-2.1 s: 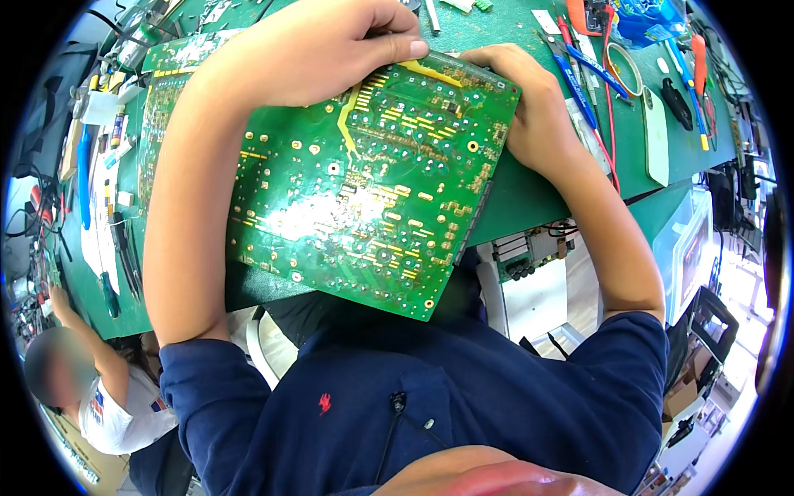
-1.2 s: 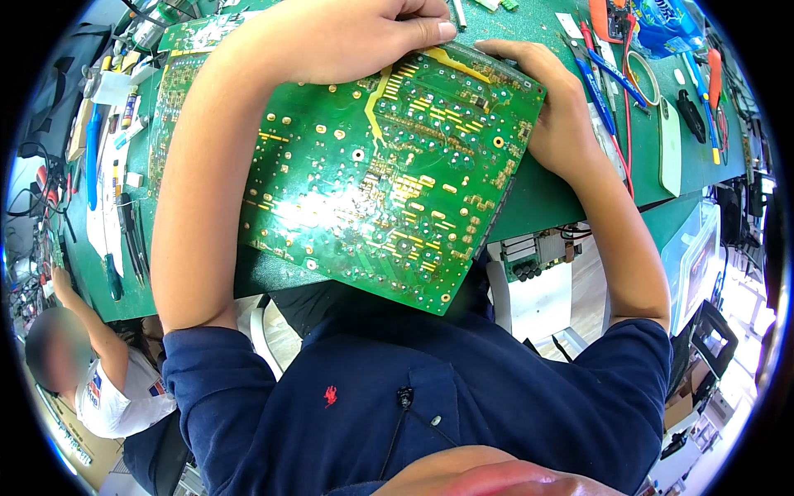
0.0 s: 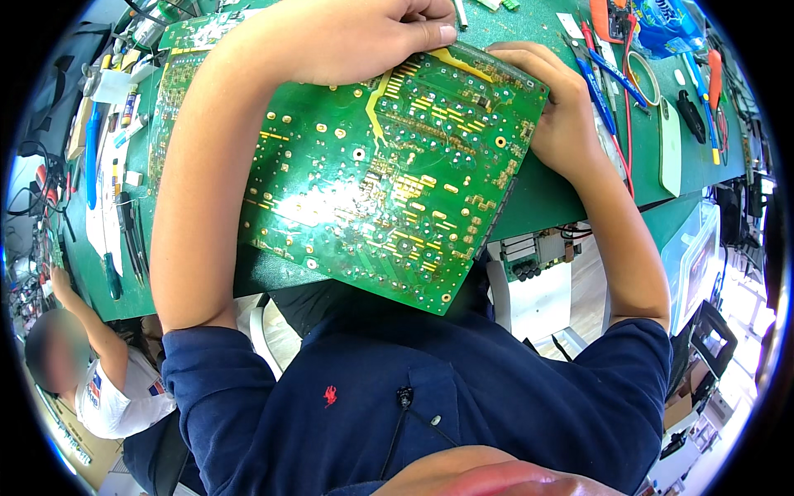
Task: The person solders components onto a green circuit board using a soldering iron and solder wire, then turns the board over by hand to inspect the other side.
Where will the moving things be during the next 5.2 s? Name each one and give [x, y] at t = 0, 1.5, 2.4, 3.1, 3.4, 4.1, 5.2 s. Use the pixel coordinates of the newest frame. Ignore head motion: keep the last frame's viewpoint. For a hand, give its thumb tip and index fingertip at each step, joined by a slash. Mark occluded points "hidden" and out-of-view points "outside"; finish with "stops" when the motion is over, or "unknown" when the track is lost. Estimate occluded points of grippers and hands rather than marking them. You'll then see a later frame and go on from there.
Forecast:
green circuit board: [359, 161] [352, 157] [353, 157] [325, 143] [321, 134] [303, 131] [303, 131]
left hand: [463, 31]/[424, 50] [451, 31]/[422, 48] [472, 21]/[437, 39] outside outside unknown
right hand: [498, 100]/[488, 58] [495, 100]/[491, 59] [495, 98]/[490, 47] [487, 103]/[499, 38] [544, 85]/[537, 55] outside unknown

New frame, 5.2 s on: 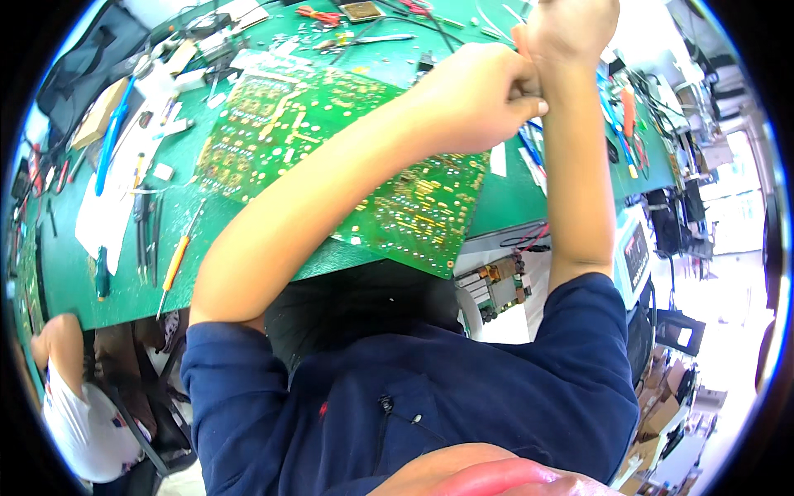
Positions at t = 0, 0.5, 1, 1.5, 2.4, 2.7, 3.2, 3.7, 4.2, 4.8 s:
black-handled soldering iron: outside outside outside outside outside outside [549, 39] [580, 77] [582, 91] [521, 106]
thin silver solder wire: [159, 190] [159, 190] [159, 190] [159, 190] [168, 177] [159, 176] [142, 176] [212, 143] [381, 105] [394, 98]
left hand: [539, 109]/[523, 103] [340, 9]/[336, 4] outside [102, 199]/[106, 187] [148, 158]/[131, 180] [143, 167]/[128, 181] [117, 160]/[113, 164] [74, 89]/[76, 78] [360, 97]/[373, 90] [366, 98]/[370, 86]
right hand: outside outside outside/[405, 4] outside outside [599, 35]/[560, 16] [591, 75]/[582, 63] [580, 68]/[560, 63] [569, 70]/[557, 65] [568, 95]/[549, 89]

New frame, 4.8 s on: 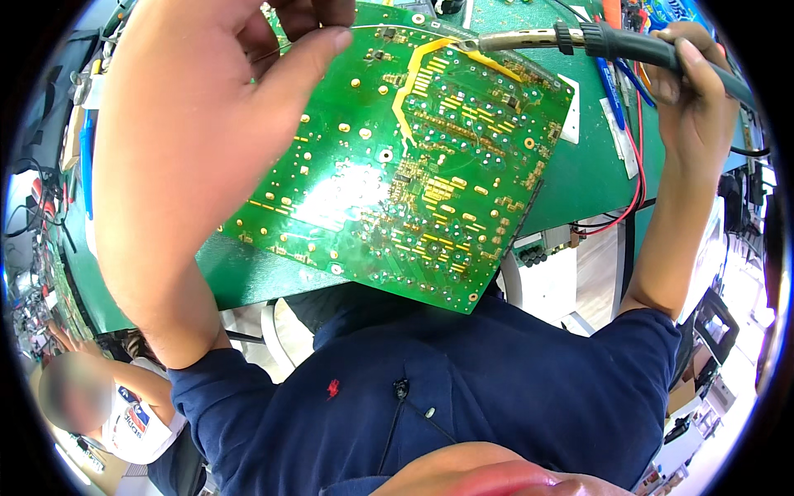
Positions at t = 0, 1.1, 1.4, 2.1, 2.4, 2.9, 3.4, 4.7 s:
thin silver solder wire: [378, 26] [391, 44] [389, 43] [392, 44] [390, 40] [394, 46] stops
left hand: [307, 47]/[312, 22] [369, 47]/[366, 27] [372, 53]/[364, 34] [375, 57]/[362, 39] [367, 58]/[354, 42] [373, 56]/[365, 39] [375, 55]/[363, 43] [368, 53]/[366, 41]
right hand: [689, 52]/[659, 30] [693, 59]/[662, 35] [692, 60]/[663, 36] [695, 68]/[664, 38] [694, 63]/[666, 36] [696, 71]/[667, 41] stops

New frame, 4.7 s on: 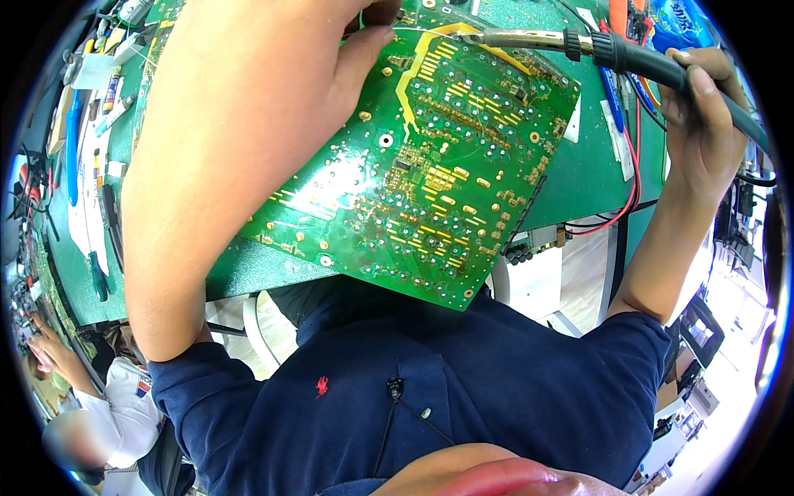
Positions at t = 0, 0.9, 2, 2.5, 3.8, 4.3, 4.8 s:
black-handled soldering iron: [619, 53] [631, 44] [683, 74] [665, 106] [661, 111] [662, 116] [665, 118]
thin silver solder wire: [408, 29] [400, 2] [498, 55] [503, 67] [508, 71] [506, 72] [501, 68]
left hand: [377, 31]/[376, 17] [331, 51]/[328, 33] [450, 58]/[469, 39] [484, 56]/[505, 37] [483, 63]/[497, 51] [473, 64]/[487, 51] [462, 58]/[478, 46]

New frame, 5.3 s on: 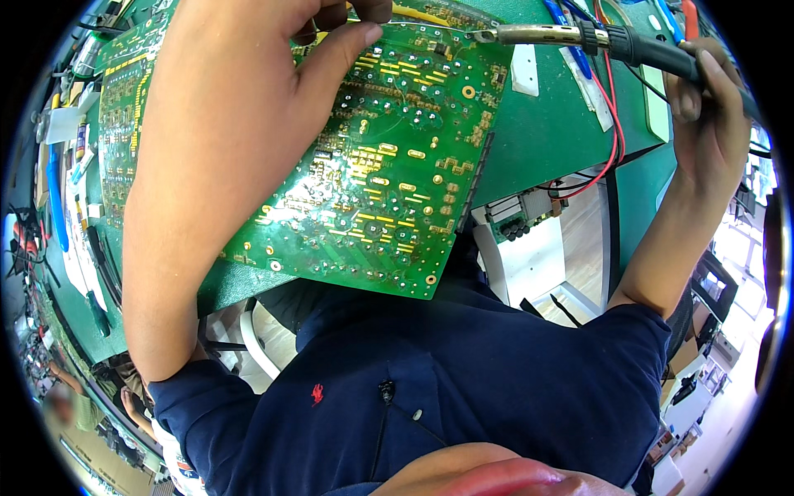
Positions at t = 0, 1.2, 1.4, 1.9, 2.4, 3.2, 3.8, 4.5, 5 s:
black-handled soldering iron: [630, 45] [630, 46] [630, 45] [643, 40] [631, 42] [637, 39] outside hidden hidden
thin silver solder wire: [401, 24] [396, 14] [395, 14] outside [372, 2] hidden hidden [118, 280] [109, 254]
orange-handled screwdriver: hidden hidden hidden hidden hidden hidden [133, 307] [133, 307] [160, 328]
left hand: [372, 31]/[379, 7] [358, 26]/[360, 6] [355, 24]/[358, 7] [299, 54]/[298, 36] [299, 55]/[298, 38] [275, 24]/[277, 6] unknown

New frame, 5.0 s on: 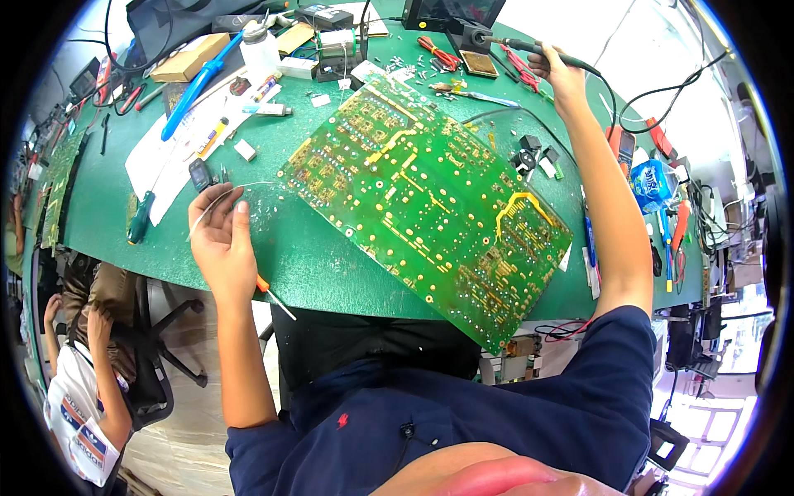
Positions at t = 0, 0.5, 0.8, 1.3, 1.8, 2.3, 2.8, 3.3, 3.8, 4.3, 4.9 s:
green circuit board: [432, 198] [432, 198] [432, 198] [432, 198] [432, 198] [432, 198] [440, 203] [446, 191] [450, 106] [389, 44] [345, 9]
black-handled soldering iron: [531, 48] [495, 35] [500, 37] [507, 47] [507, 47] hidden hidden hidden hidden hidden hidden
thin silver solder wire: [231, 190] [253, 200] [305, 248] [295, 246] [255, 256] hidden hidden hidden hidden hidden hidden
orange-handled screwdriver: [262, 284] [264, 308] stops
left hand: [240, 204]/[221, 185] [254, 205]/[252, 181] [279, 218]/[284, 194] [272, 214]/[280, 193] [256, 207]/[272, 191] [191, 170]/[222, 139] [418, 342]/[442, 320] [463, 285]/[496, 276] [430, 237]/[388, 220] [424, 212]/[314, 144] [373, 162]/[237, 90]
right hand: [543, 43]/[534, 42] [508, 36]/[508, 36] [508, 36]/[504, 42] [541, 61]/[518, 71] [631, 220]/[622, 206] [561, 278]/[547, 258] [541, 270]/[530, 245] [562, 248]/[549, 226] [631, 255]/[599, 161] [516, 91]/[555, 52] [494, 21]/outside

